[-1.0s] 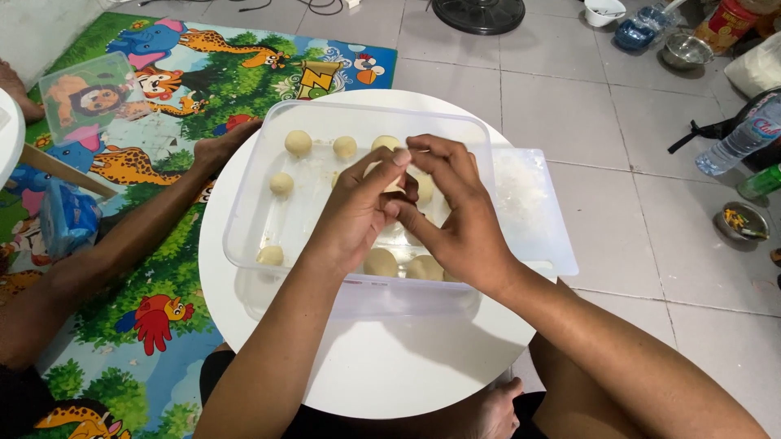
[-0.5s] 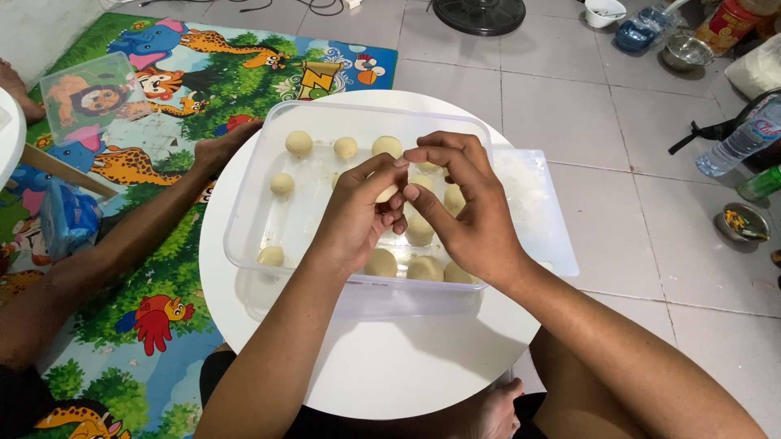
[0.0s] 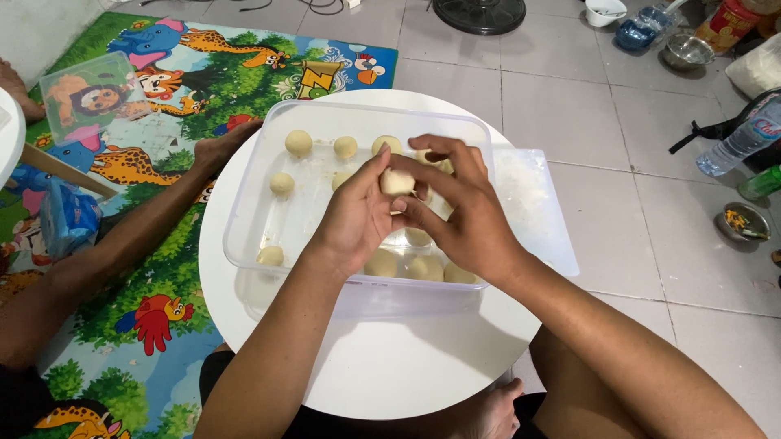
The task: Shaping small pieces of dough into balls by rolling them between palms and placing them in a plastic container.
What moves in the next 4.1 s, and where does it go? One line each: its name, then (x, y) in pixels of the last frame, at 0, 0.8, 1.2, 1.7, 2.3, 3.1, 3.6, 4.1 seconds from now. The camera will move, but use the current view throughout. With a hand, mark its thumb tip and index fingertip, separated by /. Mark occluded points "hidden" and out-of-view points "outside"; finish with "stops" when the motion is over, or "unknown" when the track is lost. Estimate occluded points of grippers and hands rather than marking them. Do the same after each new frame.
pale dough ball: (397, 182) (382, 174) (384, 183) (386, 193) (393, 200) (383, 186) (393, 193) (378, 200)
left hand: (387, 145)/(418, 169) (375, 142)/(399, 156) (386, 154)/(411, 173) (394, 169)/(418, 159) (405, 167)/(428, 187) (378, 150)/(407, 171) (382, 143)/(423, 172) (382, 150)/(408, 127)
right hand: (397, 199)/(393, 156) (397, 196)/(393, 152) (386, 209)/(382, 170) (390, 206)/(389, 178) (400, 201)/(410, 175) (390, 212)/(385, 157) (397, 206)/(391, 172) (378, 202)/(382, 175)

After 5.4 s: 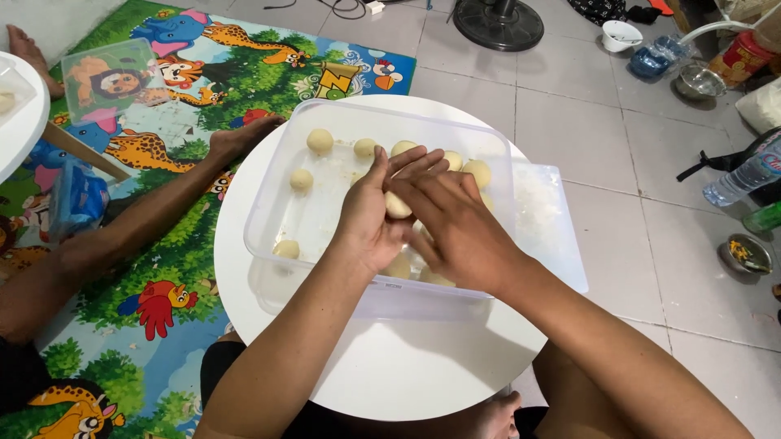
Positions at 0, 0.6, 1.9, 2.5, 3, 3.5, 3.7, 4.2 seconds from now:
pale dough ball: (398, 204) (401, 202) (394, 206) (385, 201) (377, 197) (373, 192) (386, 197) (417, 207)
left hand: (392, 145)/(433, 151) (407, 153)/(434, 138) (366, 140)/(435, 139) (360, 144)/(422, 135) (365, 140)/(411, 123) (363, 146)/(401, 115) (357, 139)/(412, 119) (384, 148)/(413, 141)
right hand: (397, 231)/(398, 189) (394, 235)/(408, 161) (404, 231)/(391, 190) (369, 303)/(373, 184) (363, 281)/(373, 180) (361, 269)/(384, 174) (358, 293)/(369, 185) (410, 225)/(409, 194)

